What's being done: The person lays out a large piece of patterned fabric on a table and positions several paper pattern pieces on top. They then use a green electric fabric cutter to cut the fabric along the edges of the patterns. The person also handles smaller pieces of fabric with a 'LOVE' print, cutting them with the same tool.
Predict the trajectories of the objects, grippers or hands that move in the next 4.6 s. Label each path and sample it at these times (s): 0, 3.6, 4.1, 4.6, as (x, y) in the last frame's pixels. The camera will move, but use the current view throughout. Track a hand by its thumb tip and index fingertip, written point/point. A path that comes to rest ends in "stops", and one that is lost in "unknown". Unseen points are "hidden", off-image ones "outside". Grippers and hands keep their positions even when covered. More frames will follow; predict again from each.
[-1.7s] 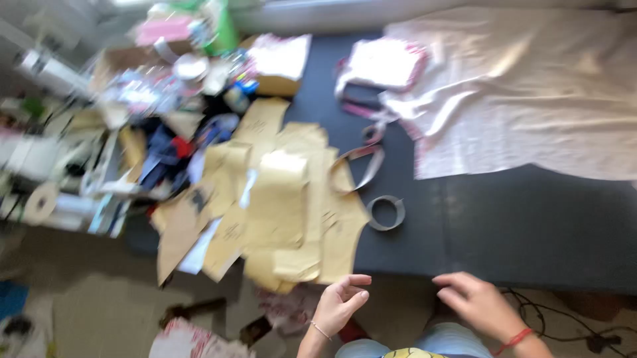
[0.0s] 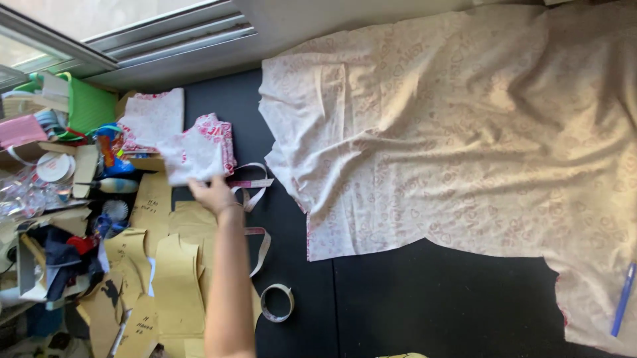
large pale patterned fabric: (468, 139) (446, 190) (444, 201) (396, 213)
blue pen: (624, 298) hidden hidden (544, 291)
left hand: (223, 177)/(195, 175) (294, 266)/(303, 269) (344, 312)/(334, 317) (268, 265)/(258, 259)

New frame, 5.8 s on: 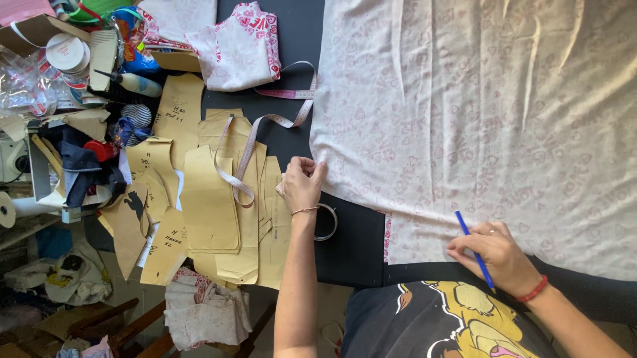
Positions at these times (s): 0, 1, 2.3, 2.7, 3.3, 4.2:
large pale patterned fabric: (478, 124) (533, 122) (511, 82) (511, 43) (513, 106) (431, 144)
blue pen: (475, 251) (635, 244) outside outside (494, 234) (452, 272)
left hand: (324, 164)/(313, 167) (320, 165)/(309, 164) outside (433, 41)/(441, 17) (354, 147)/(348, 124) (413, 274)/(402, 263)
right hand: (451, 256)/(454, 251) (589, 240)/(617, 222) outside unknown

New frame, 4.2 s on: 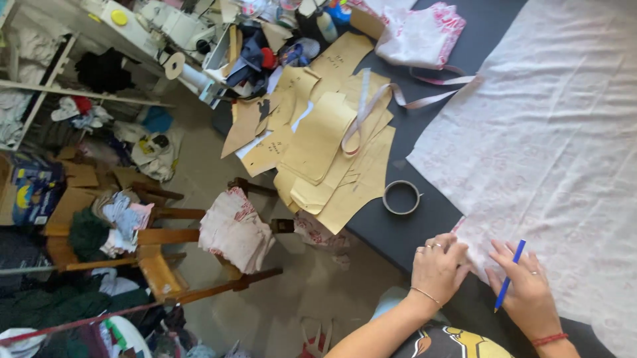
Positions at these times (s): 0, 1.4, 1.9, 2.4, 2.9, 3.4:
large pale patterned fabric: (547, 169) (598, 158) stops
blue pen: (510, 275) (415, 212) (402, 208) (429, 217) (509, 257) outside
long brown paper trouser pattern: (343, 159) (343, 159) (343, 159) (346, 159) (363, 177) (557, 204)
folded brown paper sleeve pattern: (318, 137) (298, 119) (320, 121) stops
left hand: (468, 263)/(465, 247) (279, 138)/(280, 119) (323, 195)/(327, 162) (319, 177)/(334, 161) (364, 161)/(353, 159) (487, 217)/(494, 212)
right hand: (489, 271)/(490, 255) (400, 201)/(403, 196) (389, 198)/(388, 194) (413, 209)/(410, 204) (475, 253)/(479, 231) outside

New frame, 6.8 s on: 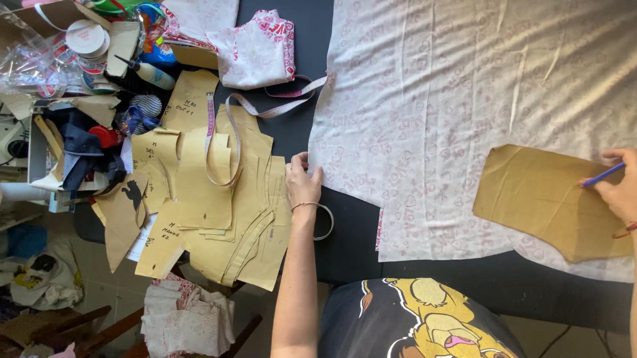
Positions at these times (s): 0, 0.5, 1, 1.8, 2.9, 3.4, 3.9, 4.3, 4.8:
large pale patterned fabric: (473, 119) (388, 124) stops
pink and white measuring tape: (239, 101) (239, 101) (239, 101) (239, 101) (239, 101) (239, 101) (239, 101) (239, 101) (250, 115)
blue pen: (604, 175) outside outside hidden outside (584, 215) (486, 166) (296, 201) (258, 165)
long brown paper trouser pattern: (562, 204) (553, 196) (541, 185) (552, 200) (511, 192) (507, 195) (439, 190) stops
left hand: (318, 168)/(306, 156) (451, 199)/(460, 202) (417, 180)/(407, 172) (407, 184)/(419, 188) (417, 201)/(436, 185) (450, 220)/(453, 188) (279, 212)/(269, 197) (248, 202)/(223, 185) (247, 230)/(220, 207)

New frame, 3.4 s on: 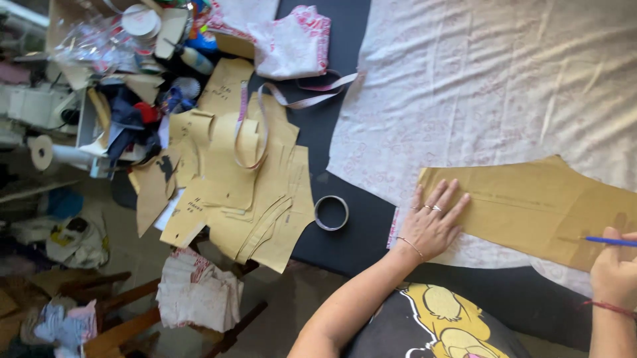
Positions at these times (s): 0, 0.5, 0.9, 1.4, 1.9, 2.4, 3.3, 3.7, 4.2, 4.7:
pink and white measuring tape: (274, 94) (274, 94) (274, 94) (281, 105) (290, 105) (301, 103) stops
blue pen: (609, 241) (508, 177) (312, 189) (280, 153) (279, 144) (260, 159) (291, 212) (392, 204) (494, 221) (507, 192)
long brown paper trouser pattern: (527, 211) (414, 141) stops
brown paper sleeve pattern marked 2: hidden hidden hidden hidden (213, 156) (225, 153) (260, 180) (322, 166) (381, 190) (402, 147)
folded brown paper sleeve pattern: (231, 162) (231, 162) (231, 162) (233, 170) (212, 169) (208, 168) (237, 167) stops
left hand: (463, 227)/(469, 195) (295, 199)/(288, 184) (267, 187)/(245, 169) (263, 214)/(241, 188) (185, 204)/(182, 175) (183, 193)/(171, 171) (241, 196)/(236, 192) (279, 192)/(281, 186) (314, 199)/(319, 199) (336, 118)/(343, 119)
right hand: (615, 229)/(619, 241) (520, 200)/(508, 175) (302, 187)/(297, 179) (272, 159)/(274, 159) (263, 151)/(269, 145) (237, 163)/(256, 158) (279, 200)/(289, 217) (353, 210)/(375, 200) (442, 235)/(465, 238) (472, 187)/(497, 186)

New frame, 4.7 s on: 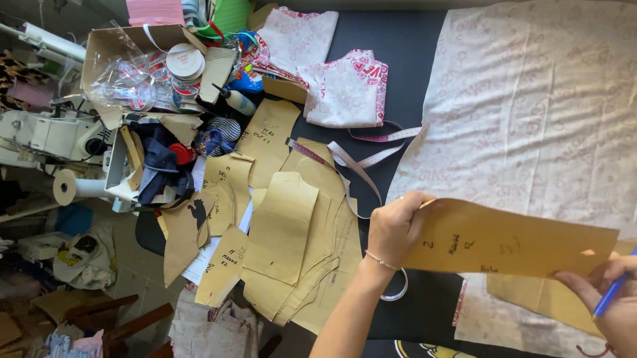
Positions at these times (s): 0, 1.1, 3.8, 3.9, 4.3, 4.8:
large pale patterned fabric: (532, 129) (544, 126) (510, 173) (494, 168) (495, 150) (532, 151)
blue pen: (615, 288) (582, 203) hidden outside (469, 184) (591, 249)
brown paper sleeve pattern marked 2: (503, 242) (491, 183) hidden (610, 230) (525, 197) (538, 197)
left hand: (423, 204)/(432, 205) (396, 206)/(385, 194) (433, 231)/(429, 231) (422, 225)/(416, 225) (400, 223)/(396, 223) (463, 234)/(463, 231)
right hand: (564, 273)/(601, 279) (541, 195)/(569, 200) unknown

